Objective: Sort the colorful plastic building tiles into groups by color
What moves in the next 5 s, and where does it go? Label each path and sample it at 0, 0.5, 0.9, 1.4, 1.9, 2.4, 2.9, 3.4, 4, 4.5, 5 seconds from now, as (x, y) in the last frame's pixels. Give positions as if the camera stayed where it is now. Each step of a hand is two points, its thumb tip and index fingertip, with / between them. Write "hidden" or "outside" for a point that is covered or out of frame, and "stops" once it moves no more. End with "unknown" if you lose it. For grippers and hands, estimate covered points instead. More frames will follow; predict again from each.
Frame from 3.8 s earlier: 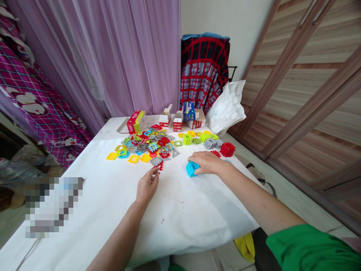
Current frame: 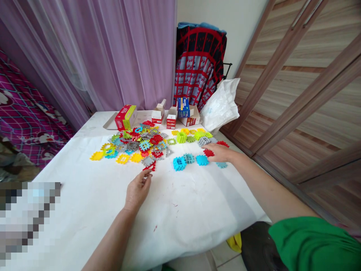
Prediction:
stack of bright blue window tiles: (179, 163) (179, 163) (179, 163) (179, 163) (171, 164) (169, 161) stops
stack of gray-teal window tiles: (189, 158) (189, 158) (189, 158) (189, 158) (189, 158) (189, 158) (181, 161) stops
solid bright blue tile: (202, 160) (202, 160) (202, 160) (202, 160) (202, 160) (202, 160) hidden hidden (201, 160) (193, 160) (193, 161)
left hand: (150, 177)/(151, 172) (150, 176)/(151, 172) (150, 177)/(152, 172) (150, 177)/(152, 173) (149, 175)/(152, 171) (149, 175)/(152, 171) (160, 176)/(158, 169) (165, 168)/(162, 166) (162, 172)/(163, 166) stops
right hand: (210, 160)/(202, 150) (224, 169)/(213, 160) (216, 168)/(211, 160) (190, 169)/(182, 154) (173, 171)/(164, 157) (180, 160)/(174, 150) (184, 166)/(177, 156) (183, 166)/(175, 156) (206, 165)/(197, 156) (196, 166)/(188, 153) (218, 169)/(210, 159)

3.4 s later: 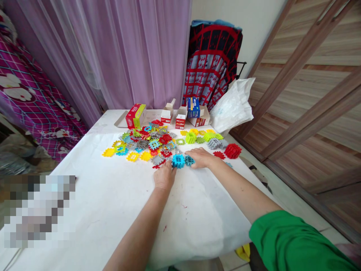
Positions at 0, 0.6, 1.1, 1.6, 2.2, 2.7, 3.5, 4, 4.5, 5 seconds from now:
solid bright blue tile: hidden (212, 162) (203, 161) stops
solid gray-teal tile: (229, 165) hidden hidden (226, 166) (216, 164) stops
left hand: (174, 168)/(171, 166) (172, 171)/(172, 165) (170, 173)/(173, 167) (170, 173)/(173, 167) (169, 173)/(172, 167) (157, 169)/(157, 166) (143, 169)/(145, 169) (143, 167)/(147, 171) (132, 155)/(139, 161) (139, 158)/(142, 163)
right hand: (192, 167)/(184, 155) (216, 167)/(207, 157) (206, 167)/(198, 154) (229, 172)/(220, 161) (220, 169)/(213, 158) (169, 184)/(165, 185) (166, 180)/(160, 182) (177, 169)/(170, 169) (204, 155)/(204, 154) (182, 168)/(178, 167)

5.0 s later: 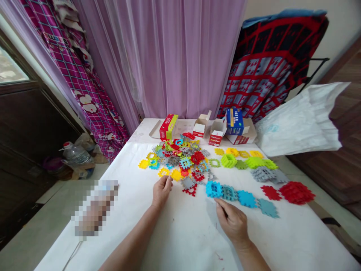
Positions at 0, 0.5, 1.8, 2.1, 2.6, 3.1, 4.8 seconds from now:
solid yellow tile: (177, 175) (177, 175) (173, 176) (181, 182) (182, 182) (181, 183) hidden
left hand: (171, 177)/(173, 183) (170, 178)/(170, 175) (170, 174)/(170, 176) (176, 178)/(176, 183) (177, 177)/(177, 183) (179, 178)/(178, 183) (172, 172)/(178, 180)
right hand: (220, 204)/(214, 201) (210, 207)/(203, 204) (210, 207)/(202, 203) (210, 207)/(203, 203) (207, 204)/(201, 198) (179, 188)/(180, 177) unknown

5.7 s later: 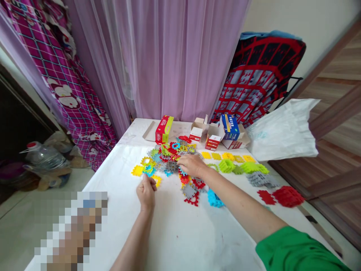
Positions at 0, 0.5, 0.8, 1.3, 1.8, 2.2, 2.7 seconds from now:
yellow window tile: (156, 181) (154, 179) (167, 172) (170, 181) (175, 185) (227, 159) (235, 153)
left hand: (146, 175)/(155, 185) (133, 173)/(145, 176) (158, 172)/(157, 170) (168, 177)/(167, 178) (172, 180)/(173, 179) (171, 179)/(171, 178) (171, 178)/(169, 178)
right hand: (181, 165)/(177, 166) (158, 184)/(157, 181) (172, 171)/(169, 170) (178, 184)/(173, 174) (179, 189)/(175, 179) (224, 167)/(224, 154) (235, 159)/(233, 149)

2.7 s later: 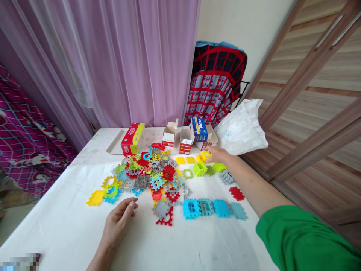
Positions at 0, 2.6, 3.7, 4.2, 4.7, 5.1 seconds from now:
solid yellow tile: (180, 160) (180, 160) (180, 160) (180, 161) (189, 159) (190, 161)
solid yellow tile: (191, 160) (191, 160) (201, 159) hidden hidden hidden
right hand: (207, 161)/(204, 151) (213, 152)/(207, 152) (205, 163)/(200, 157) (183, 163)/(180, 158) (190, 163)/(187, 157) (189, 154)/(186, 152)

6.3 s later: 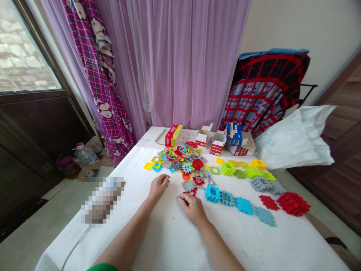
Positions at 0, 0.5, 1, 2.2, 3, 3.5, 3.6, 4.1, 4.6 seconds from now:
lime green ring tile: (157, 165) (155, 165) (156, 166) (181, 181) (181, 187) (183, 191) (183, 188) (183, 191) (194, 182)
left hand: (168, 177)/(169, 178) (158, 168)/(157, 166) (159, 169)/(158, 169) (180, 187)/(181, 183) (180, 185)/(177, 186) (181, 191)/(177, 190) (181, 191)/(177, 190) (180, 189)/(179, 194) (179, 186)/(181, 188)
right hand: (181, 198)/(176, 199) (181, 198)/(176, 198) (181, 198)/(177, 199) (182, 200)/(178, 201) (188, 197)/(189, 185) (185, 200)/(188, 184) (185, 200)/(188, 184) (187, 193)/(186, 185) (196, 188)/(195, 175)

